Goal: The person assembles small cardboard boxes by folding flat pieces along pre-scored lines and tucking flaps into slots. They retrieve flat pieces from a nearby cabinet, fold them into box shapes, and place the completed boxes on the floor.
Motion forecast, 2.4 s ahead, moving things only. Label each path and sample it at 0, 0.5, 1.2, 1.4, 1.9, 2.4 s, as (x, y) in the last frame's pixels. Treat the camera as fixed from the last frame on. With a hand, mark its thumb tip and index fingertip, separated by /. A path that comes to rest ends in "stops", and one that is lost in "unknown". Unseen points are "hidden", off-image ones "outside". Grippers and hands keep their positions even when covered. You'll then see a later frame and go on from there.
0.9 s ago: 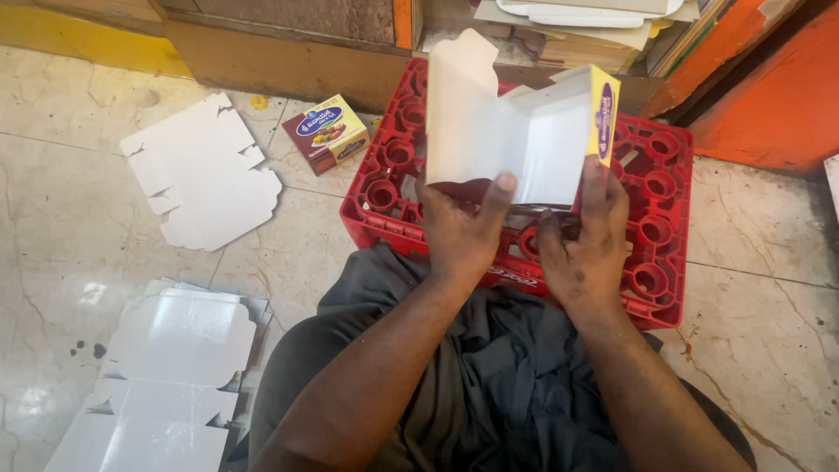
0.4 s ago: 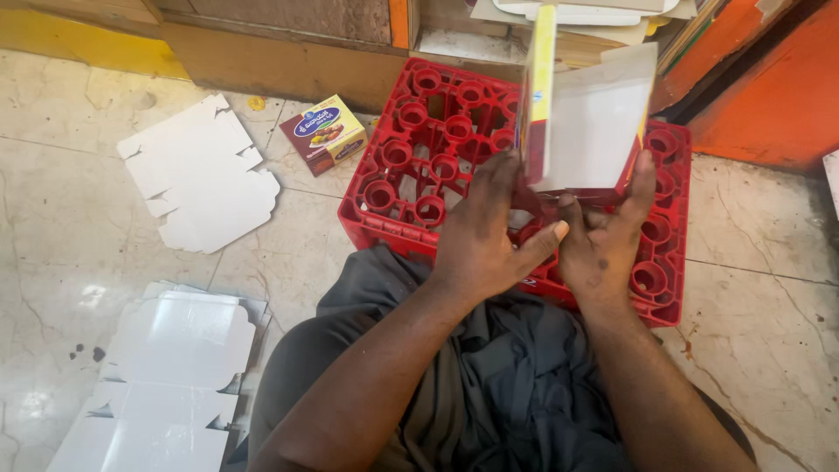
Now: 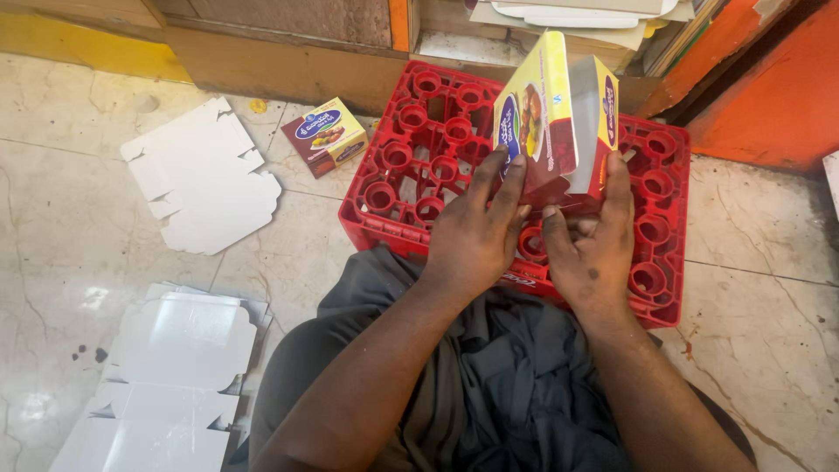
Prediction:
yellow and maroon printed cardboard box: (558, 128) (556, 133) (550, 147) (546, 143) (535, 168) (526, 167)
left hand: (527, 208)/(517, 158) (522, 213)/(521, 161) (526, 213)/(509, 174) (520, 189)/(499, 170) (517, 216)/(523, 200) (511, 201)/(506, 181)
right hand: (555, 210)/(620, 156) (548, 216)/(613, 162) (546, 218)/(593, 174) (547, 221)/(576, 201) (584, 217)/(594, 233) (574, 198)/(579, 175)

